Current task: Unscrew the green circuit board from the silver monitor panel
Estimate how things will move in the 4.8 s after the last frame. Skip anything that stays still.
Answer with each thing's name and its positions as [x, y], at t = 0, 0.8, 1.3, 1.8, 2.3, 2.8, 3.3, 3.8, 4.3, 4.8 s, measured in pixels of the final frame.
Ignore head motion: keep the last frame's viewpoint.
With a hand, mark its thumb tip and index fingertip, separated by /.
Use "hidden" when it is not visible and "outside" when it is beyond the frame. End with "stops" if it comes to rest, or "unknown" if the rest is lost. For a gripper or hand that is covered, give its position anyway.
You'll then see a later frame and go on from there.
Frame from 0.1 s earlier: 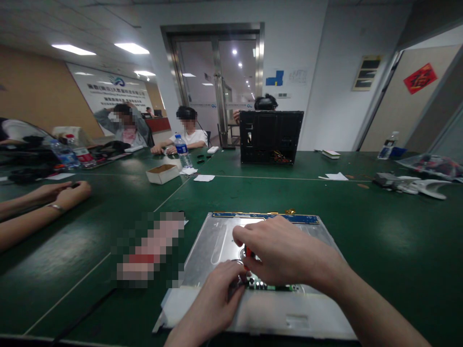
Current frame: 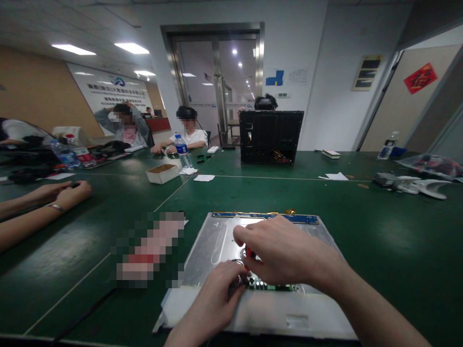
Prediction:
orange-handled screwdriver: [248, 253] [250, 252] [250, 251] [250, 252] [252, 249] [286, 220] [308, 220] [307, 222] [312, 217] [311, 219]
left hand: [240, 288]/[248, 285] [238, 289]/[246, 285] [235, 289]/[246, 285] [236, 289]/[246, 288] [237, 289]/[249, 282] [231, 273]/[243, 262] [235, 235]/[237, 230] [240, 235]/[244, 238] [282, 255]/[286, 256] [284, 257]/[289, 258]
right hand: [252, 259]/[246, 251] [251, 255]/[247, 248] [249, 257]/[246, 248] [249, 260]/[246, 250] [251, 254]/[245, 247] [285, 224]/[287, 218] [304, 219]/[309, 221] [304, 223]/[307, 223] [308, 218]/[311, 218] [307, 221]/[310, 220]

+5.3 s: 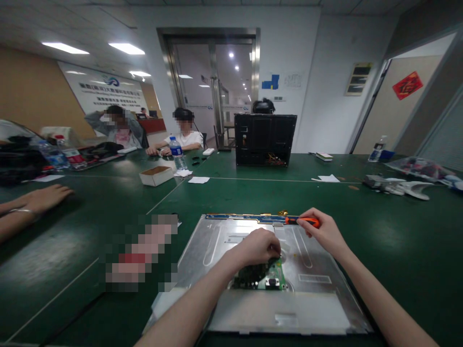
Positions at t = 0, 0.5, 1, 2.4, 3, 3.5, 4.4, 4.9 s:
orange-handled screwdriver: [302, 221] [306, 202] [313, 219] [294, 229] [291, 231] stops
right hand: [298, 220]/[301, 223] [307, 197]/[312, 195] [319, 197]/[314, 200] [295, 219]/[294, 212] [292, 221]/[292, 213] [284, 224]/[284, 213] [285, 229]/[282, 209] [282, 225]/[284, 211]

